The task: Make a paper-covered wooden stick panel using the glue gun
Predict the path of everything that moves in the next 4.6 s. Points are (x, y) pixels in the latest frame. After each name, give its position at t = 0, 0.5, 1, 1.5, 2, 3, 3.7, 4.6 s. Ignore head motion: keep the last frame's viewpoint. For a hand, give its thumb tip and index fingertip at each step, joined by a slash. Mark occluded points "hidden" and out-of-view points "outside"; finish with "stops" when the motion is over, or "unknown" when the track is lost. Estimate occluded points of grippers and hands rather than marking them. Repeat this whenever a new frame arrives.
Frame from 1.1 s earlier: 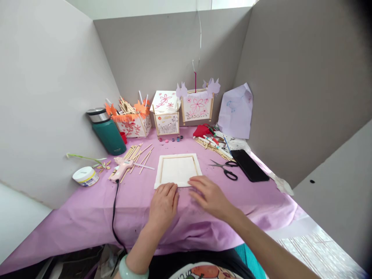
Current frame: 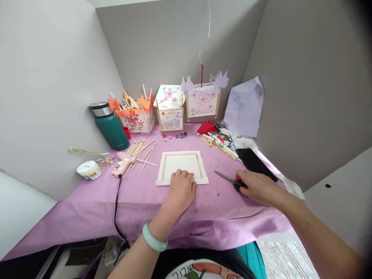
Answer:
black-handled scissors: (232, 181) (235, 190) (234, 189) (232, 189) (226, 186) (222, 188) (219, 187) (213, 187)
left hand: (193, 182)/(195, 178) (194, 188)/(198, 184) (201, 182)/(203, 184) (205, 198)/(208, 199) (196, 206)/(201, 203) stops
right hand: (243, 185)/(239, 182) (247, 195)/(237, 188) (246, 194)/(235, 189) (245, 191)/(233, 185) (238, 186)/(227, 181) (234, 185)/(222, 183) (230, 184)/(219, 183) (225, 184)/(214, 183)

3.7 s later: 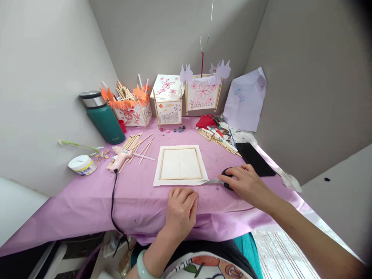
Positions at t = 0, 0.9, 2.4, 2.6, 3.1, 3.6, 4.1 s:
black-handled scissors: (219, 181) (212, 181) (207, 181) (207, 181) (204, 181) (202, 181) (199, 181)
right hand: (230, 178)/(219, 177) (225, 179)/(214, 178) (218, 179)/(208, 178) (217, 180)/(208, 178) (215, 179)/(205, 178) (212, 179)/(202, 178) (209, 180)/(200, 179)

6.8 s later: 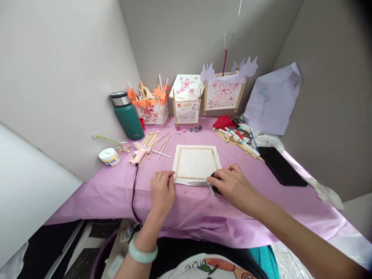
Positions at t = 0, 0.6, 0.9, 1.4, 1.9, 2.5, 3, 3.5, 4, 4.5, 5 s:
black-handled scissors: (207, 182) (203, 182) (201, 182) (198, 181) (197, 181) (193, 181) (191, 181) (189, 181) (188, 181) (186, 182) (201, 205)
thin white paper strip: (209, 184) (209, 184) (209, 184) (209, 184) (209, 184) (209, 184) (209, 184) (209, 184) (209, 184) (209, 184) (184, 196)
left hand: (172, 177)/(175, 175) (173, 183)/(176, 179) (174, 183)/(177, 182) (175, 182)/(177, 184) (174, 182)/(177, 183) (174, 182)/(177, 183) (174, 182)/(176, 182) (174, 182)/(176, 182) (174, 181)/(176, 182) (172, 181)/(175, 182) (161, 176)/(162, 177)
right hand: (217, 181)/(209, 181) (214, 181)/(205, 180) (211, 181)/(203, 180) (209, 180)/(200, 179) (206, 180)/(199, 179) (201, 180)/(195, 179) (198, 180)/(193, 180) (195, 179)/(192, 180) (193, 179)/(191, 180) (192, 180)/(190, 181) (215, 207)/(199, 202)

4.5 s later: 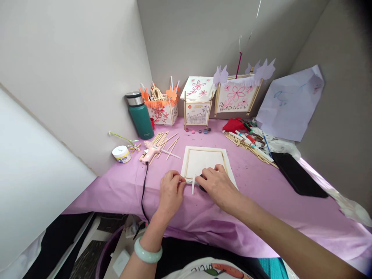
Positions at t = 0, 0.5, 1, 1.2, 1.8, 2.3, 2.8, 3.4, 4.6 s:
black-handled scissors: (197, 183) (212, 207) (226, 196) (252, 162) (253, 172) (258, 173) stops
pink hot glue gun: (151, 150) (151, 150) (151, 150) (151, 150) (151, 150) (151, 150) (151, 150) (152, 147) (222, 179)
thin white paper strip: (193, 184) (195, 196) (223, 192) (242, 173) (242, 175) (247, 169) stops
left hand: (182, 181)/(185, 182) (172, 175)/(173, 177) (227, 208)/(232, 202) (238, 215)/(247, 203) (192, 188)/(196, 185) (190, 185)/(192, 184) (188, 178)/(190, 178) (151, 155)/(147, 151) (234, 189)/(224, 195)
right hand: (202, 181)/(200, 182) (226, 211)/(210, 204) (228, 206)/(224, 199) (261, 174)/(254, 163) (257, 173)/(249, 168) (242, 177)/(237, 175) (231, 185)/(225, 181) (233, 183)/(228, 178) (248, 183)/(241, 186)

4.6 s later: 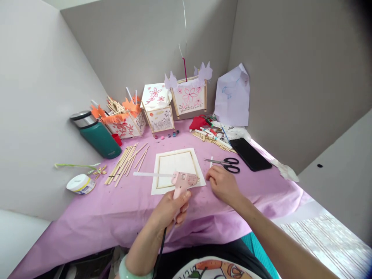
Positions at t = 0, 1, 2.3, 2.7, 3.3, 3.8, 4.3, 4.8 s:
pink hot glue gun: (183, 182) (181, 184) (163, 192) (157, 194) (146, 198) (139, 200) (132, 202) (133, 204)
left hand: (192, 190)/(190, 196) (191, 193)/(185, 203) (173, 199)/(167, 211) (168, 201)/(161, 214) (159, 204)/(152, 220) (152, 206)/(145, 222) (146, 208)/(142, 222) (147, 209)/(139, 228)

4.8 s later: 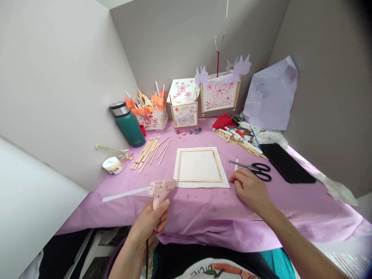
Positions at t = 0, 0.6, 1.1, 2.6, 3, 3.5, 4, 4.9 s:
pink hot glue gun: (161, 190) (168, 184) (144, 152) (142, 158) stops
left hand: (172, 198)/(163, 213) (178, 195)/(177, 193) (145, 159)/(137, 153) (192, 182)/(191, 180) (191, 175)/(190, 173) (205, 187)/(206, 183) (204, 188)/(206, 184) (178, 183)/(184, 179)
right hand: (238, 179)/(232, 182) (238, 180)/(232, 182) (237, 179)/(231, 182) (213, 176)/(215, 180) (211, 175)/(213, 179) (212, 175)/(212, 175) (208, 191)/(200, 181) (209, 190)/(202, 180)

